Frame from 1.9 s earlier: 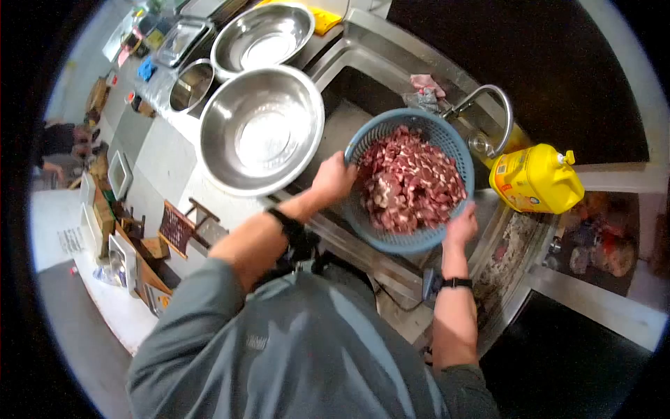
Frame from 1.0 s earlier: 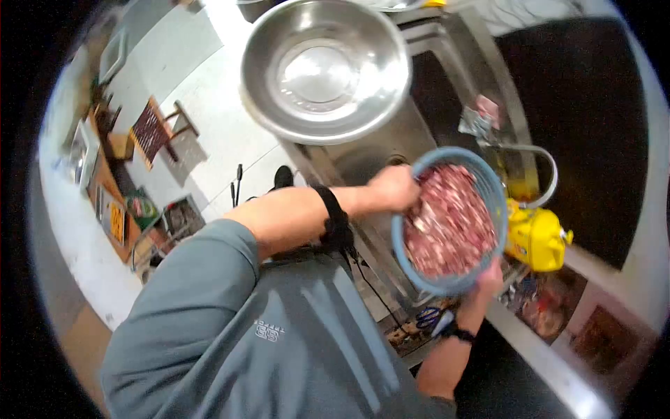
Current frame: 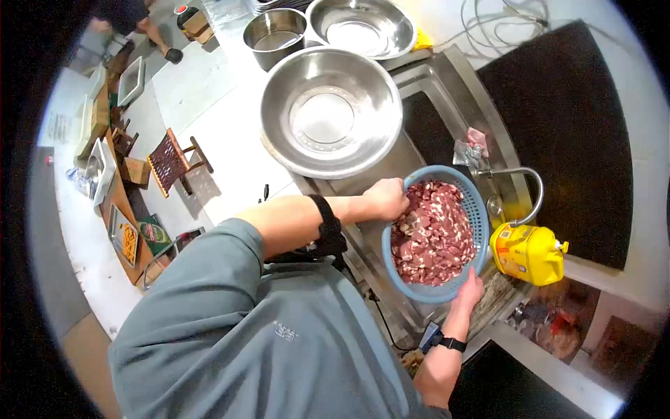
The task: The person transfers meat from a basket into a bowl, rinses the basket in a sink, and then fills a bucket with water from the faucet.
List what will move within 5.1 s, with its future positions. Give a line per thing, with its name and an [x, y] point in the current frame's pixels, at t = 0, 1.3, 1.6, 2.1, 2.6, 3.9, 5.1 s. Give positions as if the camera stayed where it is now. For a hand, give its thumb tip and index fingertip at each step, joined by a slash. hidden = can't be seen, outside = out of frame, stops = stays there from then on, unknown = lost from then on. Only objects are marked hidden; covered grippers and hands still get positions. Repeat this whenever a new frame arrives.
blue plastic colander basket: [435, 234] [437, 233] [427, 234] [371, 144] [331, 96] [310, 68] [301, 78]
large stainless steel bowl: [331, 112] [331, 112] [331, 112] [331, 112] [331, 118] [344, 117] [339, 119]
left hand: [403, 197]/[395, 194] [397, 176]/[387, 178] [376, 189]/[371, 192] [300, 129]/[297, 129] [266, 122]/[259, 119] [304, 145]/[299, 144] [329, 134]/[348, 112]
right hand: [473, 265]/[466, 269] [487, 272]/[485, 265] [484, 273]/[485, 264] [462, 149]/[462, 146] [376, 60]/[388, 60] [351, 81]/[351, 82] [356, 99]/[356, 103]

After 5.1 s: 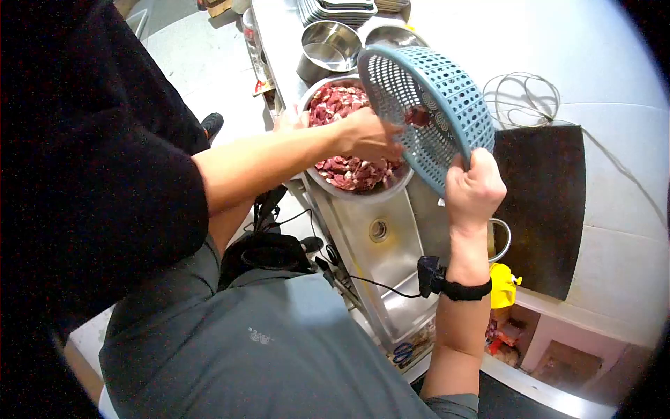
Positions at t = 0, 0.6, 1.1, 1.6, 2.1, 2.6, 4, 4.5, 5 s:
blue plastic colander basket: [425, 117] [438, 125] [431, 125] [441, 131] [454, 129] [443, 124] [424, 250] [414, 226] [408, 231]
large stainless steel bowl: [354, 139] [355, 135] [350, 135] [354, 136] [354, 135] [356, 137] [331, 138] hidden hidden
left hand: [383, 160]/[404, 146] [383, 139]/[391, 130] [344, 148]/[365, 141] [329, 140]/[340, 131] [340, 169]/[361, 179] [367, 135]/[375, 136] [263, 173]/[275, 166] [248, 222]/[244, 227] [273, 226]/[266, 231]
right hand: [467, 158]/[472, 164] [476, 167]/[484, 175] [473, 164]/[480, 172] [488, 172]/[489, 181] [497, 173]/[496, 184] [481, 175]/[487, 182] [440, 267]/[440, 271] [425, 243]/[424, 241] [422, 248]/[421, 245]

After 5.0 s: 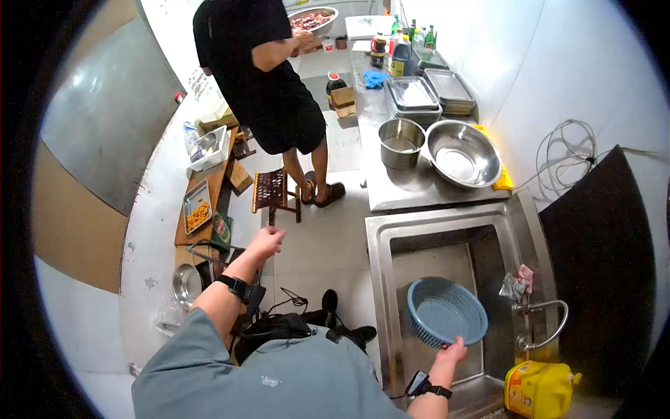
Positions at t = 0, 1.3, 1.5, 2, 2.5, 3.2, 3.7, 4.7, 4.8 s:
left hand: [286, 230]/[282, 236] [446, 312]/[444, 295] [449, 324]/[445, 310] [438, 300]/[437, 288] [312, 180]/[318, 183] [266, 99]/[268, 101] [254, 65]/[255, 68] [274, 37]/[273, 40] [274, 34]/[274, 37]
right hand: [459, 334]/[460, 332] [445, 344]/[444, 338] [457, 336]/[453, 331] [452, 331]/[445, 332] [399, 248]/[402, 250] [339, 120]/[341, 122] [331, 75]/[333, 77] [334, 88]/[336, 89] [330, 73]/[332, 77]

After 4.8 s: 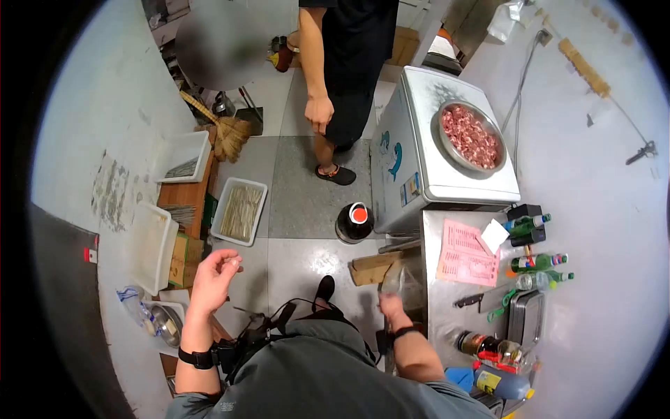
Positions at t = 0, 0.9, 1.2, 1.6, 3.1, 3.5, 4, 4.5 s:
left hand: [236, 259]/[236, 253] [236, 97]/[239, 100] [255, 64]/[256, 68] [271, 31]/[271, 35] outside outside outside outside
right hand: [380, 293]/[380, 296] [361, 223]/[367, 223] [364, 212]/[365, 213] [311, 105]/[315, 108] [360, 33]/[359, 36] [357, 55]/[356, 60] [304, 60]/[301, 63] [314, 60]/[312, 65]

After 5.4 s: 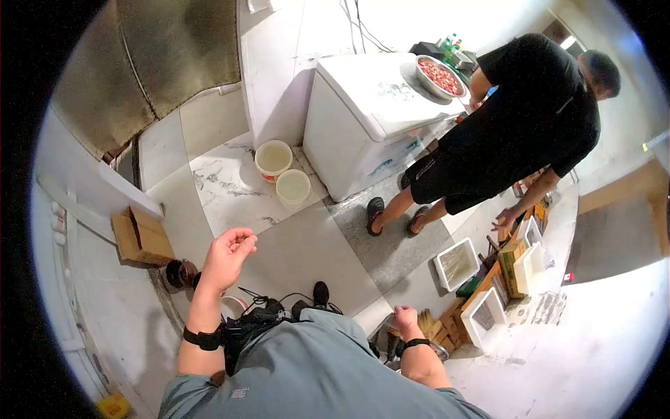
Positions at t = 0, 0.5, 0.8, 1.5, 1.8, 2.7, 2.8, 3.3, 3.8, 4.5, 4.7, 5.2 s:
left hand: [251, 238]/[251, 233] [260, 230]/[262, 227] [322, 195]/[319, 192] [444, 158]/[442, 159] [466, 145]/[463, 147] [478, 158]/[473, 159] stops
right hand: [395, 305]/[395, 308] [399, 310]/[397, 313] [402, 316]/[400, 320] [409, 315]/[410, 317] [436, 294]/[432, 295] [448, 293]/[445, 293] [448, 293]/[444, 294] [439, 298]/[437, 299] stops

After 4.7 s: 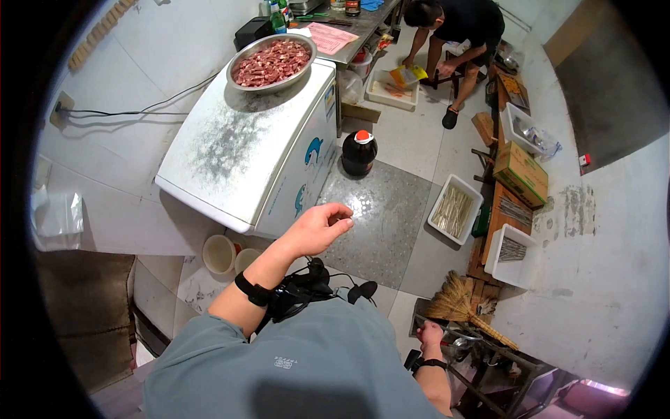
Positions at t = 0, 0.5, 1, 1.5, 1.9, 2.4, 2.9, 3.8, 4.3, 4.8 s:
right hand: [426, 319]/[424, 321] [426, 319]/[424, 321] [426, 319]/[424, 321] [427, 317]/[425, 319] [427, 317]/[424, 320] [427, 313]/[424, 316] [427, 314]/[426, 318] [426, 324]/[424, 327] [443, 325]/[442, 326] [468, 267]/[466, 270]

